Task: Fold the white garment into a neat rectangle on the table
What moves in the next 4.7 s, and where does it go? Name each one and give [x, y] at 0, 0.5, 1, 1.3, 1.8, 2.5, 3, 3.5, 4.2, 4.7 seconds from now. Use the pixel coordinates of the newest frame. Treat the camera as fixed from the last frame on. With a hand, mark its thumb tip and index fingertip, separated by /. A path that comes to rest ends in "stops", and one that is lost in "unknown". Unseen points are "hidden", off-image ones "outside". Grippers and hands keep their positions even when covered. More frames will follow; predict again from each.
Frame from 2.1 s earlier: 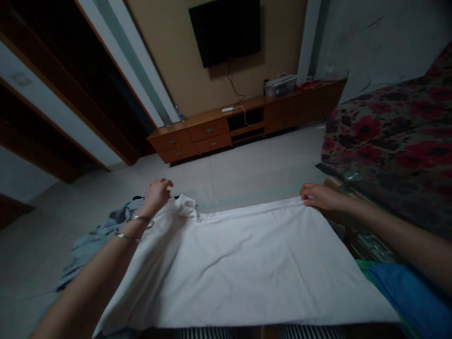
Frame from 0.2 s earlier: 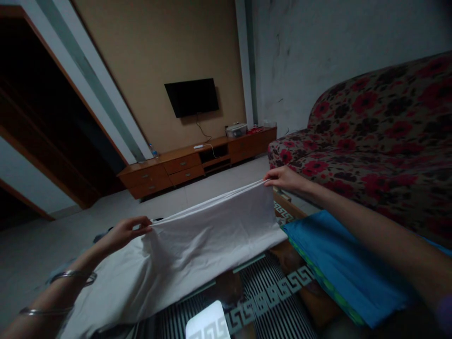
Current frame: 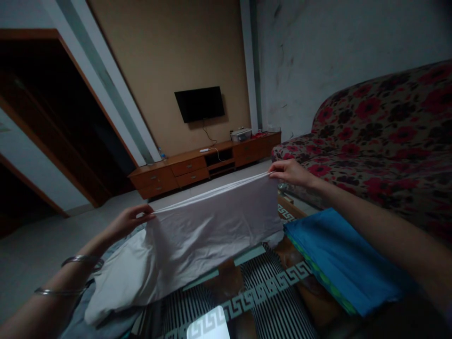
white T-shirt: [201, 235] [186, 227] [232, 293] [233, 297] [223, 245] [230, 217] [233, 215] stops
left hand: [157, 216]/[152, 218] [130, 206]/[128, 210] [140, 253]/[140, 257] [183, 253]/[178, 260] [192, 220]/[186, 225] [206, 203]/[204, 205] [231, 204]/[227, 200] [226, 207]/[225, 202] [218, 265]/[221, 250] [179, 293]/[180, 270]
right hand: [269, 176]/[269, 176] [286, 148]/[286, 150] unknown

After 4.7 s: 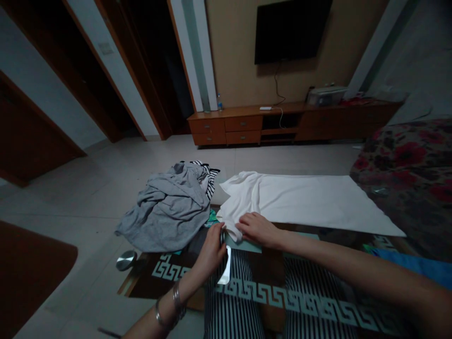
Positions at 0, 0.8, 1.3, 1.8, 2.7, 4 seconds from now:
white T-shirt: [297, 201] [292, 201] [294, 200] [285, 201] [273, 204] [277, 198]
left hand: [221, 244]/[225, 225] [204, 177]/[210, 178] [211, 185]/[210, 182] [210, 198]/[208, 182] [201, 191]/[206, 187] [208, 194]/[209, 197]
right hand: [244, 237]/[240, 230] [222, 200]/[219, 201] [229, 179]/[225, 180] [227, 168]/[229, 169] [247, 157]/[250, 161] [220, 182]/[220, 182]

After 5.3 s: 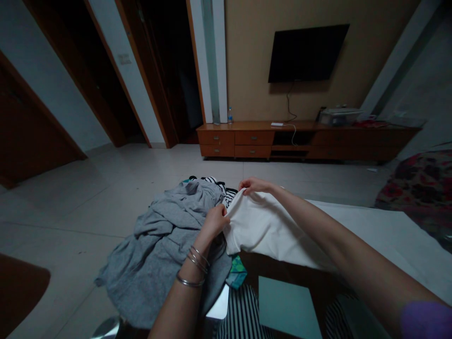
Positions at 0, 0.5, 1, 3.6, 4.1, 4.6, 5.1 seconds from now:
white T-shirt: [318, 239] [316, 243] [317, 239] [350, 244] [357, 263] [339, 266] [335, 270]
left hand: [225, 219]/[227, 217] [229, 217]/[228, 214] [216, 208]/[218, 206] [240, 233]/[239, 235] [247, 279]/[235, 257] [278, 236]/[283, 238] [265, 233]/[270, 231]
right hand: [245, 196]/[241, 193] [249, 190]/[245, 188] [240, 188]/[237, 188] outside [417, 228]/[411, 225] [273, 192]/[269, 189] [271, 194]/[269, 194]

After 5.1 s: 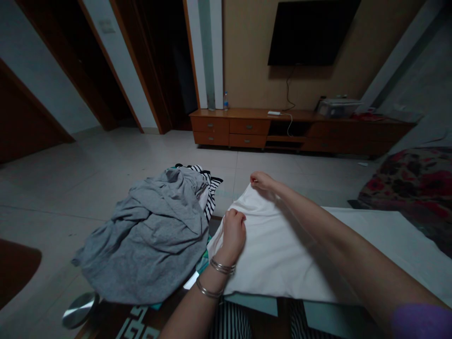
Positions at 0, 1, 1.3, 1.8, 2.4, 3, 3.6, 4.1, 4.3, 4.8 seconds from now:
white T-shirt: [300, 256] [305, 255] [298, 255] [304, 250] [332, 263] [328, 253] [319, 248] [332, 252] [329, 250] [311, 240]
left hand: [241, 221]/[246, 220] [240, 221]/[243, 220] [240, 222]/[243, 219] [250, 224]/[245, 212] [250, 223]/[245, 211] [241, 217]/[242, 212] [238, 218]/[238, 210] [238, 224]/[238, 211] [218, 253]/[209, 248] [220, 250]/[215, 252]
right hand: [254, 185]/[252, 185] [257, 183]/[254, 179] [255, 184]/[253, 180] [256, 174]/[256, 174] [272, 215]/[270, 216] [305, 216]/[297, 211] [294, 202]/[289, 199] [310, 212]/[303, 202] [358, 221]/[352, 214] [442, 260]/outside

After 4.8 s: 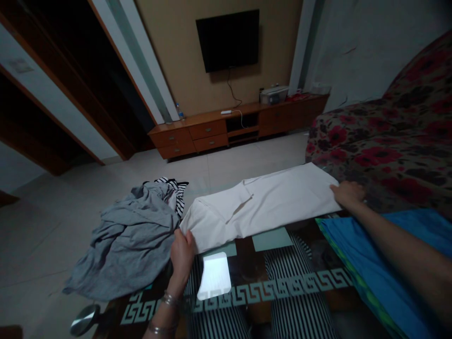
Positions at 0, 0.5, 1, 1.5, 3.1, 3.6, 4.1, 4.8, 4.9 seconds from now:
white T-shirt: [260, 204] [263, 208] [261, 209] [261, 209] [272, 201] [288, 199] [283, 194] [232, 219] [232, 219]
left hand: [188, 233]/[186, 237] [187, 239]/[178, 234] [221, 206]/[222, 195] [225, 207]/[221, 199] [293, 171]/[288, 169] unknown

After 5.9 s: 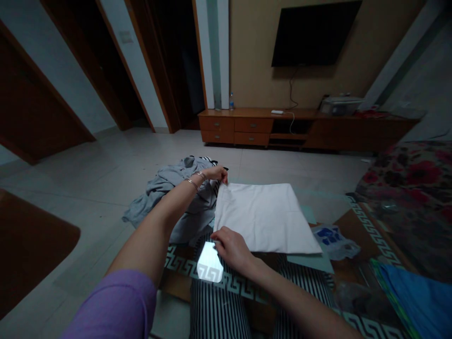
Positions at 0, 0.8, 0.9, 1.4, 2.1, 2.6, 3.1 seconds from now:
white T-shirt: [263, 217] [254, 219] [254, 219] [254, 219] [259, 217] [271, 220] [304, 213]
left hand: [222, 182]/[227, 185] [245, 195]/[242, 186] [244, 194]/[240, 186] [247, 187]/[246, 181] [289, 190]/[292, 191] unknown
right hand: [219, 244]/[211, 240] [276, 193]/[276, 187] [283, 190]/[283, 185] [310, 207]/[310, 213] [311, 230]/[309, 223] [343, 240]/[331, 227] [386, 227]/[374, 220]

